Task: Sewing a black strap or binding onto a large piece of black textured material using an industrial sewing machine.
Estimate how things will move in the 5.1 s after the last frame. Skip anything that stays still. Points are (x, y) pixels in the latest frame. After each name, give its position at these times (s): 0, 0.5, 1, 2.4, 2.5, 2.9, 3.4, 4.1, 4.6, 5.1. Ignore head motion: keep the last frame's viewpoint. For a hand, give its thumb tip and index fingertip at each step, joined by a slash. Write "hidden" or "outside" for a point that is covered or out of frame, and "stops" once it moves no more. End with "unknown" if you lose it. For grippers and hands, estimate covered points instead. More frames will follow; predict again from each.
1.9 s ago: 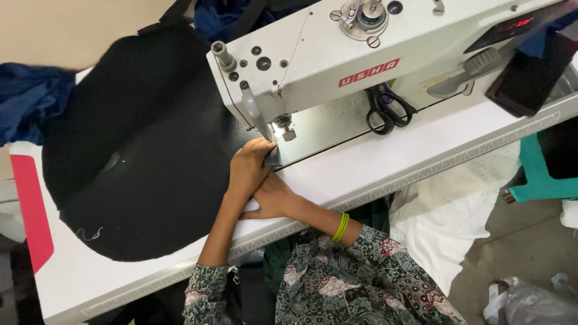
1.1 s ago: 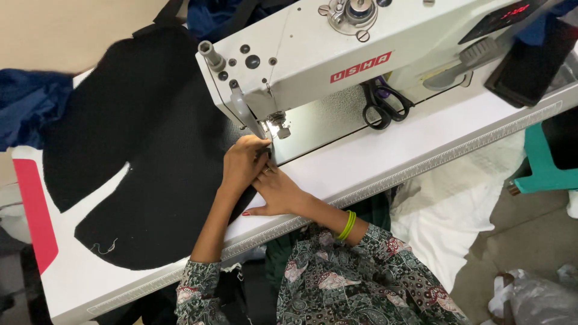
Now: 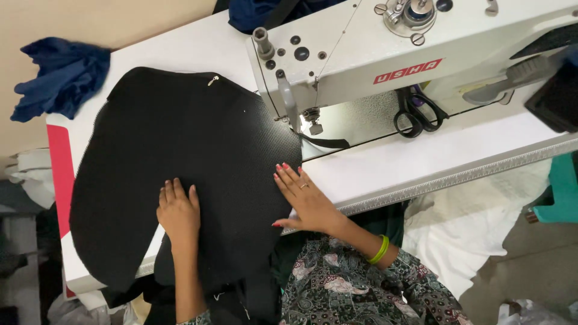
large black mesh fabric panel: (181, 179) (176, 181) (182, 174) (189, 185) (189, 183) (177, 170) (173, 151) (166, 155) (169, 153) (138, 210)
black binding strap: (320, 142) (309, 141) (296, 152) (302, 159) (301, 157) (287, 142) (280, 124) (272, 90) (274, 91) (240, 171)
left hand: (194, 186)/(175, 180) (294, 146)/(300, 134) (284, 164)/(286, 150) (299, 162)/(298, 154) (299, 158)/(298, 150) (285, 142)/(283, 136) (279, 129)/(280, 127) (277, 123)/(276, 121) (278, 129)/(276, 125) (235, 199)/(234, 195)
right hand: (275, 221)/(280, 171) (264, 242)/(263, 195) (263, 248)/(264, 196) (278, 230)/(284, 187) (277, 228)/(284, 183) (262, 210)/(270, 165) (251, 197)/(262, 151) (272, 217)/(269, 192) (273, 221)/(270, 197) (335, 178)/(328, 163)

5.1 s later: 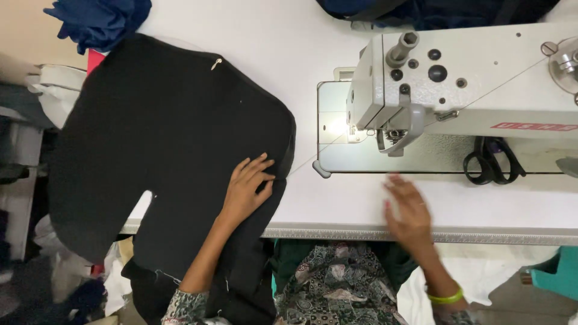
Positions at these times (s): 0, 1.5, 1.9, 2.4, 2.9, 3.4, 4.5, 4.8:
large black mesh fabric panel: (172, 167) (175, 165) (193, 167) (218, 175) (222, 175) (222, 179) (235, 185) (227, 181)
black binding strap: (286, 158) (282, 167) (309, 178) (338, 182) (336, 181) (333, 187) (341, 188) (342, 184)
large black-handled scissors: (490, 157) (328, 248) (375, 245) (464, 190) (468, 170) stops
left hand: (271, 184)/(271, 180) (275, 194)/(279, 185) (301, 205)/(307, 195) (328, 205)/(345, 193) (332, 197)/(333, 190) (334, 209)/(336, 188) (334, 184)/(325, 187) (334, 191)/(326, 177)
right hand: (387, 199)/(386, 182) (352, 255)/(332, 278) (391, 258)/(376, 273) (455, 215)/(475, 222) (375, 212)/(378, 202) (331, 208)/(330, 202) (330, 205)/(329, 199) (335, 211)/(336, 204)

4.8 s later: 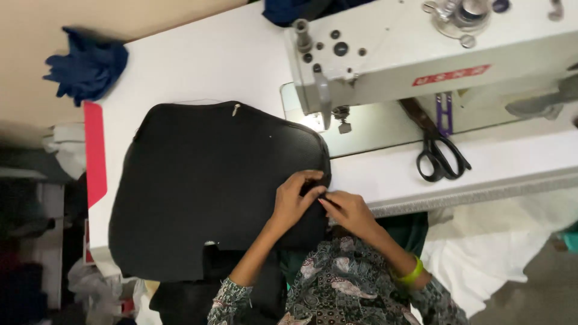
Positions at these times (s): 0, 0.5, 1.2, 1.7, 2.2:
large black mesh fabric panel: (219, 191) (194, 197) (206, 172) (196, 174) (204, 143)
left hand: (317, 184)/(307, 172) (233, 174)/(216, 148) (222, 204)/(179, 187) (174, 195)/(188, 161) (236, 150)/(218, 115)
right hand: (324, 203)/(326, 197) (318, 271)/(321, 257) (344, 247)/(341, 238) (346, 254)/(347, 244) (347, 246)/(350, 238)

